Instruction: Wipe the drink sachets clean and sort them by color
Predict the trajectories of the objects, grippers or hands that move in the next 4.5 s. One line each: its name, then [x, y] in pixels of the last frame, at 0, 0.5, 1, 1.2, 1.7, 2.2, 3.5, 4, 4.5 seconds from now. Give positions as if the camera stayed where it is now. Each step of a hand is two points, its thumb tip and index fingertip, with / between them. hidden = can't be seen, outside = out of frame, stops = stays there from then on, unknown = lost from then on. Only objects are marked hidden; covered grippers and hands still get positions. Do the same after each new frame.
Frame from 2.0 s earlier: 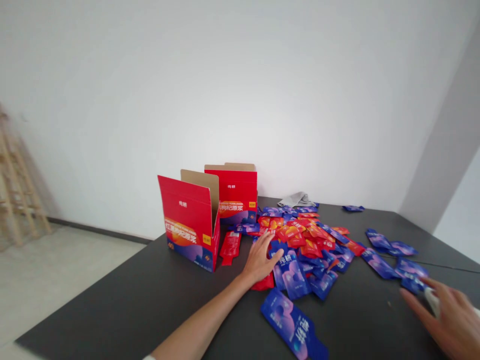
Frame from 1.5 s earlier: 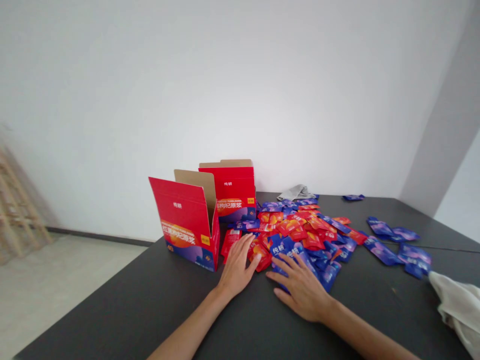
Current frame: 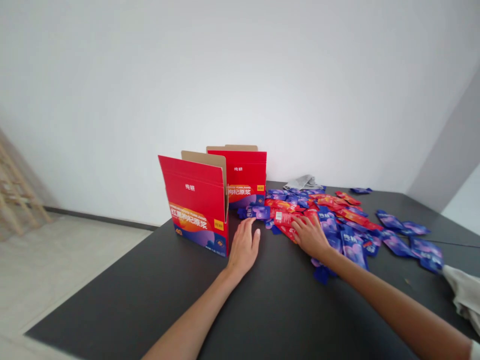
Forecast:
pile of red and blue sachets: [326, 222] [320, 226] [327, 230] [330, 230] [326, 226] [331, 227] [336, 221] [332, 219] [333, 223]
left hand: [257, 230]/[257, 220] [259, 225]/[245, 219] [325, 228]/[304, 213] [327, 227]/[312, 212] [260, 235]/[261, 229] [264, 241]/[264, 228] [251, 246]/[259, 231] stops
right hand: [294, 233]/[291, 224] [356, 218]/[359, 215] unknown

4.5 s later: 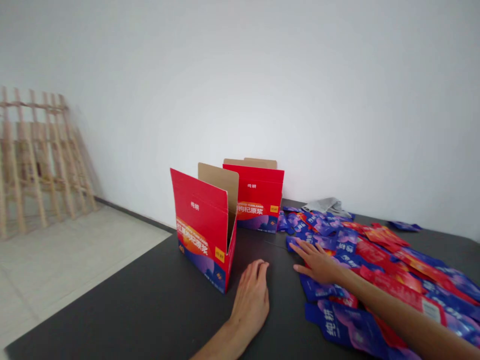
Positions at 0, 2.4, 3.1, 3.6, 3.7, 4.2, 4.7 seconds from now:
pile of red and blue sachets: [367, 268] [384, 274] [384, 275] [381, 272] [381, 272] [376, 269] [383, 269]
left hand: [259, 284]/[270, 266] [265, 276]/[268, 263] stops
right hand: [298, 260]/[293, 242] [454, 266]/[432, 265] outside outside outside/[459, 351] [468, 307]/[476, 291] [393, 350]/[376, 299]

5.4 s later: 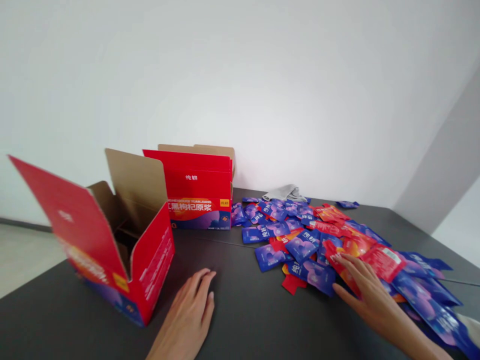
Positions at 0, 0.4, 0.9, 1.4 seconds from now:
right hand: [335, 287]/[330, 256] [314, 291]/[299, 271] [328, 277]/[316, 257] [336, 270]/[327, 256]

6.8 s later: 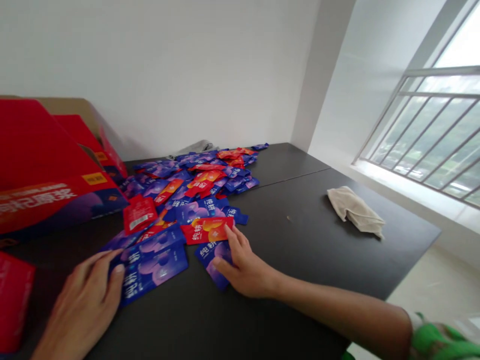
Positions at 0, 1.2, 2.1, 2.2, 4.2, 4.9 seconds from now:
white cloth: [355, 210] outside outside stops
blue drink sachet: [215, 262] [224, 263] [224, 263] [224, 263] hidden [270, 173]
right hand: [218, 260]/[228, 227] outside/[64, 338] [251, 292]/[248, 261] [243, 292]/[243, 257] unknown

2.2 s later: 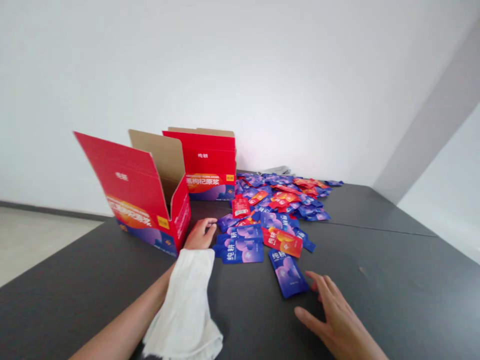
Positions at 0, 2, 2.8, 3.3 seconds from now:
blue drink sachet: [287, 273] hidden [346, 209] [346, 209]
blue drink sachet: hidden hidden [322, 216] [327, 226]

